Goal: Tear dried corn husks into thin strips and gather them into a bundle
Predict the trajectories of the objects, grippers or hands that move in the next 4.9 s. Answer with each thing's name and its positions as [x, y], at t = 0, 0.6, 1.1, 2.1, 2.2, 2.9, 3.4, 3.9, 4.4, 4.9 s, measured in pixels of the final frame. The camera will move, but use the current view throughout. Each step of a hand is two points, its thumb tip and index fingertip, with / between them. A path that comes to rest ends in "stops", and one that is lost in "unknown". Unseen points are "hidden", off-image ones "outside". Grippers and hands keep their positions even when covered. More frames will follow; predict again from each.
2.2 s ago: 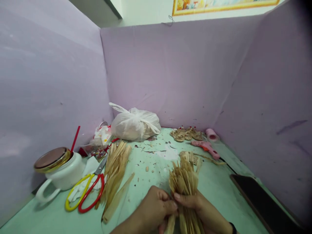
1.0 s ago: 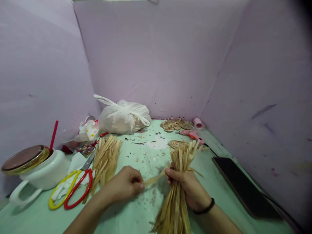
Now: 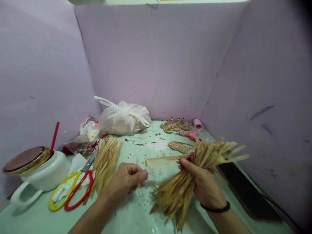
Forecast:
bundle of thin corn husk strips: [189, 177] [170, 185] [176, 186] [177, 189] [178, 189] [181, 187] [180, 187] [177, 188] [173, 188] [170, 190]
scissors with red and yellow handles: [78, 183] [78, 183] [81, 180] [63, 181] [81, 187] [127, 184] [107, 178] [85, 179] [74, 184] [74, 184]
narrow dried corn husk piece: [168, 160] [156, 193] [167, 189] [169, 190] [169, 189] [171, 193] [170, 188] [166, 190] [150, 191] [153, 199]
left hand: [148, 170]/[145, 180] [148, 173]/[148, 178] [72, 191]/[79, 184] [74, 182]/[76, 179] [97, 185]/[102, 179] [127, 192]/[134, 173] [114, 175]/[115, 174] [92, 168]/[87, 170] [151, 175]/[148, 181] [156, 186]/[152, 191]
right hand: [180, 159]/[185, 157] [157, 188]/[156, 176] [160, 182]/[161, 178] [161, 179]/[162, 177] [161, 180]/[163, 176] [163, 187]/[162, 176] [164, 183]/[164, 174] [160, 181]/[164, 182] [156, 180]/[157, 181] [155, 188]/[159, 187]

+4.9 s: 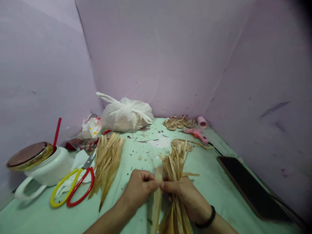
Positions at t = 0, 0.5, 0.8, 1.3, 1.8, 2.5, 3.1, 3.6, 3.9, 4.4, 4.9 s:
bundle of thin corn husk strips: [175, 189] [174, 191] [173, 191] [175, 191] [182, 187] [172, 189] [179, 187] [179, 186] [180, 186] [181, 188] [177, 189]
narrow dried corn husk piece: [157, 197] [158, 200] [161, 200] [161, 199] [151, 175] [160, 198] hidden hidden hidden hidden hidden
wide dried corn husk: hidden hidden hidden hidden hidden hidden [109, 145] [111, 149] [136, 171] [159, 187] [155, 191]
left hand: [160, 184]/[156, 189] [158, 187]/[153, 195] [155, 189]/[155, 194] [160, 183]/[158, 187] [138, 157]/[138, 162] [162, 181]/[163, 183] [117, 155]/[115, 160] [109, 147]/[109, 151] [138, 159]/[137, 165] [153, 183]/[151, 184] [161, 176]/[163, 179]
right hand: [159, 185]/[163, 184] [158, 189]/[165, 187] [163, 188]/[162, 184] [161, 185]/[160, 185] [170, 170]/[173, 168] [161, 182]/[159, 179] [165, 175]/[167, 174] [165, 175]/[168, 173] [167, 172]/[171, 169] [166, 173]/[170, 176] [161, 181]/[164, 180]

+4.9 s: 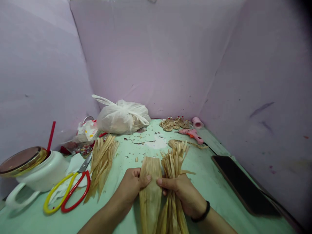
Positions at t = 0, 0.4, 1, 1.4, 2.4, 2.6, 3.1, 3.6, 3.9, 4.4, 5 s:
bundle of thin corn husk strips: [172, 189] [172, 189] [172, 189] [171, 190] [179, 186] [197, 183] [171, 189] [170, 190] [170, 191] [173, 190] [207, 182]
wide dried corn husk: [151, 192] [150, 193] [148, 194] [148, 194] [147, 186] [139, 187] [148, 189] [152, 193] [152, 195] [152, 190] [135, 189]
left hand: [157, 177]/[159, 180] [158, 183]/[162, 181] [159, 186]/[162, 186] [159, 185]/[160, 190] [152, 172]/[154, 174] [148, 167]/[147, 172] [157, 175]/[156, 176] [162, 182]/[157, 181] [162, 185]/[158, 189] [157, 179]/[155, 179] [144, 169]/[140, 171]
right hand: [156, 182]/[160, 180] [157, 181]/[163, 182] [158, 183]/[162, 184] [158, 184]/[162, 189] [169, 172]/[170, 166] [188, 165]/[187, 161] [161, 182]/[157, 175] [157, 185]/[153, 173] [157, 187]/[155, 179] [160, 178]/[156, 176] [196, 162]/[194, 160]

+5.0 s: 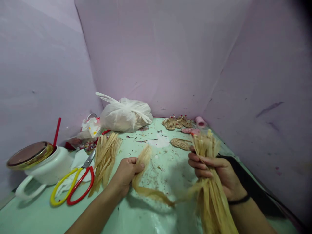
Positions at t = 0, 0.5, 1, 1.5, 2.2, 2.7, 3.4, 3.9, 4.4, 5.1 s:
bundle of thin corn husk strips: [211, 180] [178, 186] [174, 187] [172, 189] [175, 188] [214, 180] [218, 180] [176, 187] stops
wide dried corn husk: [138, 185] [146, 185] [153, 192] [155, 193] [153, 189] [137, 177] [118, 176] [156, 190] [155, 195] [156, 194]
left hand: [147, 166]/[143, 168] [157, 171]/[155, 171] [163, 182]/[163, 188] [164, 184]/[162, 187] [160, 174]/[158, 179] [144, 160]/[140, 164] [132, 157]/[127, 160] [165, 180]/[159, 182] [166, 178]/[161, 188] [163, 182]/[161, 186]
right hand: [200, 160]/[197, 158] [167, 170]/[169, 166] [159, 179]/[163, 176] [163, 182]/[160, 173] [164, 176]/[163, 174] [205, 162]/[201, 154] [202, 154]/[199, 149] [160, 177]/[163, 178] [158, 182]/[158, 181] [158, 183]/[159, 176]

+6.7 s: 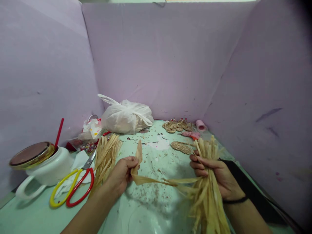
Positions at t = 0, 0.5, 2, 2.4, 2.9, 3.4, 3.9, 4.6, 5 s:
bundle of thin corn husk strips: [209, 183] [181, 188] [176, 189] [178, 190] [212, 185] [185, 188] [176, 190] [172, 191] [173, 192]
wide dried corn husk: [137, 177] [149, 183] [157, 191] [155, 190] [141, 171] [137, 185] [157, 190] [160, 194] [162, 196]
left hand: [140, 161]/[137, 163] [155, 174]/[150, 176] [160, 180]/[155, 187] [156, 177]/[154, 184] [134, 156]/[132, 158] [149, 167]/[148, 171] [159, 185]/[157, 191] [157, 190]/[158, 199] [157, 189]/[156, 199]
right hand: [197, 159]/[199, 155] [167, 174]/[169, 170] [162, 182]/[165, 184] [167, 182]/[167, 175] [201, 162]/[200, 156] [173, 170]/[173, 166] [161, 182]/[165, 181] [162, 187]/[162, 184] [165, 185]/[167, 186]

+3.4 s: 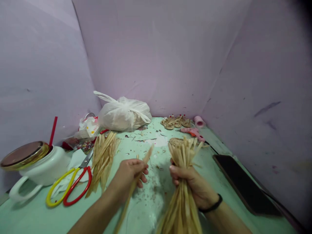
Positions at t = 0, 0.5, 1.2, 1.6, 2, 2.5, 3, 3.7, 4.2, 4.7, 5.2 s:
bundle of thin corn husk strips: [183, 184] [174, 186] [170, 187] [171, 188] [172, 189] [181, 184] [188, 181] [175, 180] [176, 180] [176, 182] [175, 185]
wide dried corn husk: [135, 182] [155, 187] [158, 191] [160, 193] [158, 191] [145, 175] [80, 179] hidden hidden hidden hidden
long dried corn husk piece: hidden hidden hidden hidden hidden hidden hidden [106, 146] [108, 152] [117, 163] [157, 188]
pale tapered corn husk strip: hidden hidden hidden hidden hidden hidden hidden hidden [115, 150] [129, 152] [120, 158]
left hand: [146, 164]/[146, 168] [157, 182]/[155, 188] [155, 187]/[156, 195] [155, 185]/[154, 196] [157, 177]/[156, 183] [133, 153]/[133, 156] [100, 141]/[96, 139] [118, 151]/[114, 156] [105, 145]/[105, 150] [126, 150]/[122, 154] [160, 175]/[159, 174]
right hand: [171, 166]/[171, 163] [159, 179]/[163, 177] [160, 183]/[160, 181] [163, 182]/[165, 183] [161, 176]/[161, 175] [171, 165]/[173, 165] [176, 162]/[176, 159] [163, 172]/[166, 180] [164, 170]/[165, 172] [163, 168]/[165, 168] [160, 176]/[162, 176]

